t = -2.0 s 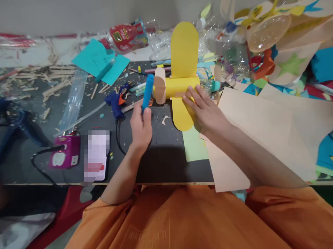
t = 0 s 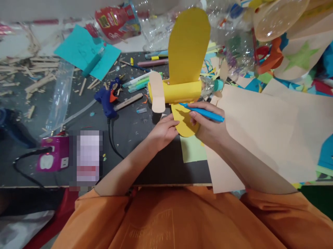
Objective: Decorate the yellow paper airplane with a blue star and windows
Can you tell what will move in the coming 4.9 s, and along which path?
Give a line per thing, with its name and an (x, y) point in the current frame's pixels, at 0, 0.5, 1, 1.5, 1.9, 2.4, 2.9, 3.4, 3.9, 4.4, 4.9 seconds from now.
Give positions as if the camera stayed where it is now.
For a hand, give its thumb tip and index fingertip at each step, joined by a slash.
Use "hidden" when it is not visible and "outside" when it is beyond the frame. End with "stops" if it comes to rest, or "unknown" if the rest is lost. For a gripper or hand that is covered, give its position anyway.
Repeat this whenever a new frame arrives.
blue marker pen: (203, 113) (199, 114) (196, 115) (200, 115) (205, 113) (209, 112) (212, 111) (222, 109) (217, 111) (218, 111) (211, 119)
left hand: (182, 121)/(187, 110) (182, 122)/(187, 108) (182, 123)/(186, 108) (182, 121)/(184, 104) (181, 122)/(184, 104) (182, 122)/(183, 103) (181, 122)/(182, 104) (181, 119)/(181, 108) (180, 127)/(186, 115) (181, 130)/(187, 118) (180, 132)/(186, 120)
right hand: (189, 112)/(190, 107) (185, 113)/(187, 113) (184, 114)/(184, 115) (186, 113)/(187, 115) (190, 111)/(192, 115) (195, 109)/(198, 113) (197, 108)/(200, 112) (208, 104)/(207, 109) (204, 107)/(201, 107) (203, 110)/(202, 107) (199, 114)/(202, 117)

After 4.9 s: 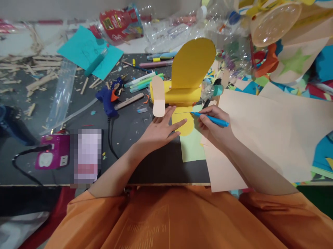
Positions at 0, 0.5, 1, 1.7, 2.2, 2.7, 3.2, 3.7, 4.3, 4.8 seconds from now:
blue marker pen: (210, 119) (207, 120) (205, 124) (196, 134) (200, 116) (198, 116) (198, 120) (197, 126) (202, 113) (200, 113)
left hand: (179, 132)/(186, 121) (179, 132)/(187, 121) (179, 133)/(177, 113) stops
right hand: (198, 114)/(201, 118) (195, 117)/(199, 120) (193, 121)/(195, 125) (186, 133)/(187, 137) (193, 117)/(187, 112) (190, 115)/(184, 111) (192, 118)/(184, 119) (191, 124)/(184, 128) (194, 112)/(190, 110) (191, 113)/(188, 112)

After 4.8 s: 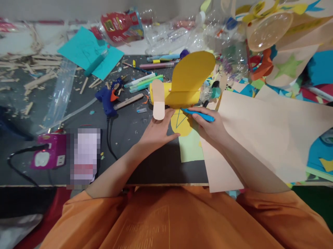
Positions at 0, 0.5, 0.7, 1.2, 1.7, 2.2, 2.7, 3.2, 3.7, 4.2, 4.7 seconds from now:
blue marker pen: (198, 114) (205, 119) (206, 121) (209, 122) (199, 117) (191, 119) (195, 121) (201, 123) (208, 124) (211, 121) (210, 123)
right hand: (190, 114)/(186, 113) (198, 115)/(196, 122) (199, 116)/(196, 124) (202, 119)/(200, 127) (193, 115)/(192, 115) (184, 120)/(180, 118) (188, 120)/(185, 122) (196, 121)/(194, 126) (204, 123)/(202, 129) (205, 116)/(205, 123) (206, 121)/(203, 125)

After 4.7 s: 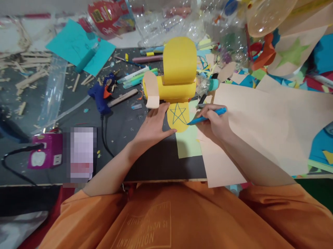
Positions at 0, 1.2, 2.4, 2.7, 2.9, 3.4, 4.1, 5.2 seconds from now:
blue marker pen: (207, 117) (201, 110) (196, 119) (196, 119) (195, 119) (195, 123) (196, 119) (196, 121)
left hand: (176, 130)/(169, 105) (172, 126)/(173, 124) (173, 141)/(178, 132) stops
right hand: (203, 115)/(200, 120) (194, 107)/(192, 107) (181, 118)/(184, 119) (181, 118)/(184, 120) (180, 119)/(185, 121) (181, 123)/(184, 127) (182, 118)/(186, 123) (182, 119)/(186, 125)

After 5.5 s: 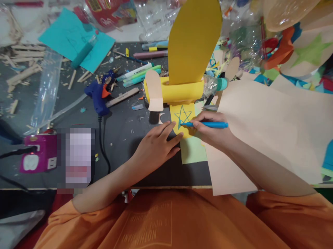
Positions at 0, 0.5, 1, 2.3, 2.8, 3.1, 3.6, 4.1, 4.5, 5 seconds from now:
blue marker pen: (205, 124) (204, 125) (204, 123) (203, 126) (208, 117) (207, 118) (206, 118) (207, 119) stops
right hand: (188, 123)/(193, 129) (186, 123)/(193, 129) (188, 120)/(194, 127) (187, 125)/(191, 130) (190, 117)/(193, 117) (188, 116)/(198, 122) (191, 117)/(199, 122) (191, 117)/(200, 123) (190, 115)/(201, 123) (193, 119)/(203, 125)

